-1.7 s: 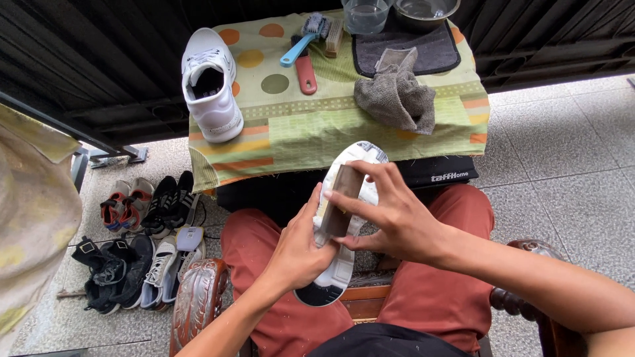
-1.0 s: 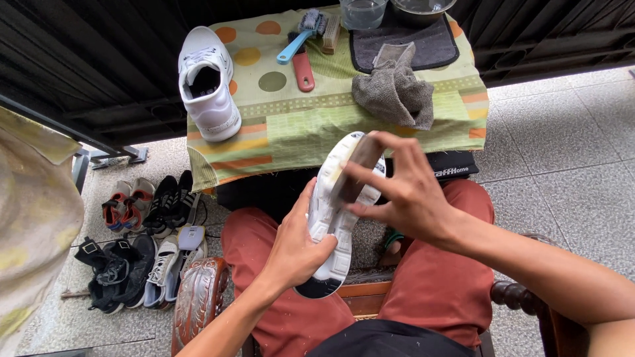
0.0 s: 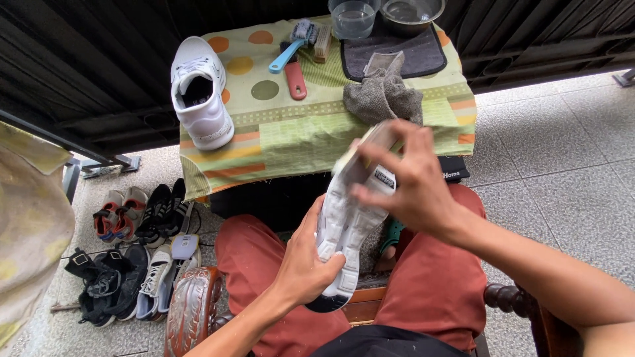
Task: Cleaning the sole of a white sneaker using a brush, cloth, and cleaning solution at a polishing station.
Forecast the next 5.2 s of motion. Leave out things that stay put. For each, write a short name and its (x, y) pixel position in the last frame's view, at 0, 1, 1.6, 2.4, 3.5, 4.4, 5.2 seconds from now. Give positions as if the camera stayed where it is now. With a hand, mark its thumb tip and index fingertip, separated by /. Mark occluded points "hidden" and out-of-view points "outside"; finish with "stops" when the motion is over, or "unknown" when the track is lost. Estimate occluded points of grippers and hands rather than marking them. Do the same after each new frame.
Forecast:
white sneaker with black heel tread: (349, 216) (344, 221) (338, 220) (339, 218) (343, 216) (327, 208) (316, 206)
wooden block scrub brush: (366, 156) (359, 172) (362, 174) (373, 157) (386, 139) (379, 154) (352, 189)
left hand: (337, 253)/(331, 195) (337, 249)/(324, 192) (331, 246)/(319, 190) (331, 247)/(319, 190) (329, 250)/(319, 191) (316, 238)/(305, 182) (312, 235)/(295, 177)
right hand: (355, 188)/(357, 149) (353, 207)/(349, 164) (357, 205)/(355, 167) (366, 193)/(358, 157) (369, 168)/(379, 131) (366, 190)/(366, 151) (345, 224)/(340, 188)

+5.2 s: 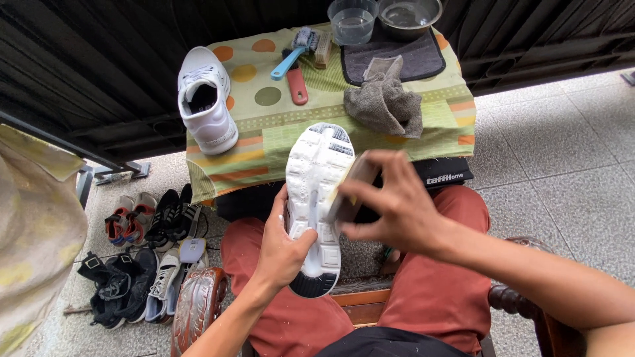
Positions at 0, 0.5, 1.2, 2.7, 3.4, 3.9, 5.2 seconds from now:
white sneaker with black heel tread: (316, 207) (335, 216) (334, 219) (332, 218) (334, 220) (336, 217) (326, 210)
wooden block scrub brush: (351, 190) (382, 140) (372, 155) (354, 188) (350, 203) (348, 204) (353, 186)
left hand: (313, 236)/(296, 179) (322, 247)/(312, 187) (326, 245)/(316, 192) (330, 246)/(311, 180) (333, 247)/(312, 183) (334, 244)/(315, 180) (328, 244)/(301, 179)
right hand: (345, 225)/(340, 189) (367, 167)/(373, 133) (359, 186)/(360, 152) (348, 221)/(349, 181) (349, 234)/(349, 195) (344, 233)/(342, 187) (348, 219)/(345, 182)

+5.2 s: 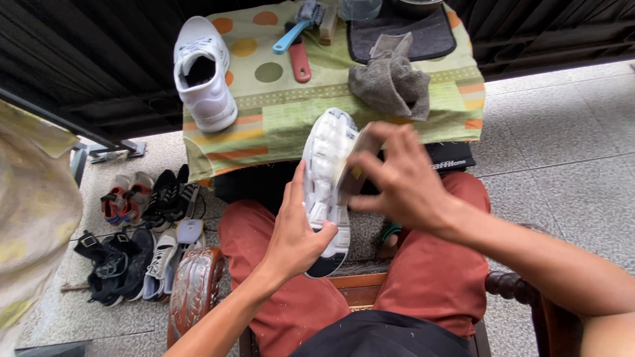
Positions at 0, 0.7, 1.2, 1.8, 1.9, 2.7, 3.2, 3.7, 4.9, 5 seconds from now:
white sneaker with black heel tread: (328, 190) (337, 183) (309, 181) (311, 169) (309, 170) (325, 193) (330, 194) (337, 192) (346, 192) (343, 199)
wooden block scrub brush: (357, 166) (437, 68) outside outside outside (350, 145) (358, 147) (377, 107) (376, 112) (352, 156)
left hand: (329, 225)/(302, 157) (327, 224)/(306, 157) (291, 199)/(302, 178) (289, 199)/(302, 171) (288, 199)/(298, 167) (318, 220)/(306, 178) (319, 229)/(307, 177) (325, 230)/(314, 180) (336, 230)/(322, 180) (334, 230)/(327, 185)
right hand: (350, 200)/(349, 161) (432, 83)/(448, 47) outside outside outside (347, 184)/(344, 135) (346, 181)/(356, 134) (358, 136)/(378, 89) (364, 141)/(379, 93) (347, 185)/(352, 135)

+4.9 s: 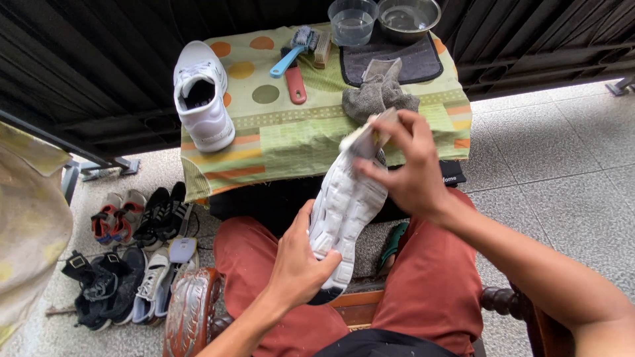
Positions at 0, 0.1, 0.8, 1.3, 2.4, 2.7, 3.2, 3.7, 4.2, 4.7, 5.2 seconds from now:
white sneaker with black heel tread: (342, 213) (340, 220) (349, 214) (343, 215) (329, 208) (323, 205) (334, 211) (316, 203) (315, 206) (326, 212) (324, 209)
wooden block scrub brush: (370, 137) (349, 178) (362, 157) (378, 158) (372, 160) (371, 164) (388, 134) (370, 157) (343, 198) (357, 181) (372, 153)
left hand: (333, 250)/(319, 201) (332, 251)/(324, 206) (337, 253)/(329, 208) (333, 256)/(318, 203) (319, 243)/(308, 195) (315, 240)/(303, 191) (319, 251)/(313, 198) (312, 240)/(297, 191) (313, 237)/(297, 195) (320, 243)/(306, 196) (320, 244)/(307, 195)
right hand: (359, 164)/(373, 120) (344, 206)/(348, 159) (353, 184)/(365, 140) (365, 185)/(373, 144) (360, 193)/(371, 151) (363, 200)/(368, 153) (373, 156)/(387, 117) (356, 185)/(370, 145) (337, 231)/(339, 188) (348, 208)/(355, 164) (360, 182)/(367, 140)

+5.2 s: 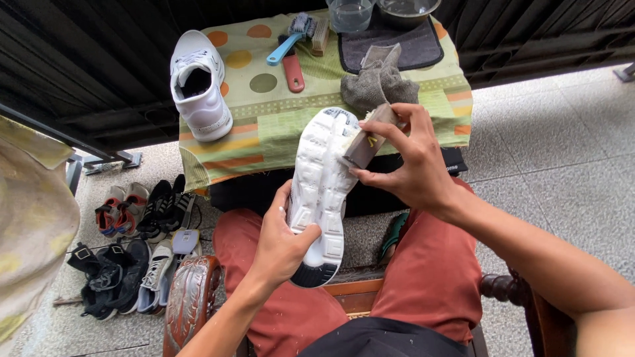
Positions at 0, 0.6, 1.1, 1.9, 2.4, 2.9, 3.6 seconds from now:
white sneaker with black heel tread: (321, 195) (314, 192) (317, 195) (313, 195) (317, 197) (328, 183) (334, 181)
wooden block scrub brush: (369, 137) (357, 154) (353, 154) (343, 180) (339, 192) (379, 123) (370, 144)
left hand: (317, 230)/(304, 182) (309, 226)/(294, 178) (314, 229)/(301, 179) (309, 223)/(296, 179) (314, 223)/(302, 182) (312, 211)/(300, 169) (312, 217)/(303, 172)
right hand: (357, 167)/(364, 123) (342, 186)/(349, 143) (345, 183)/(349, 140) (334, 211)/(336, 170) (333, 228)/(328, 185) (375, 146)/(381, 103) (352, 171)/(372, 122)

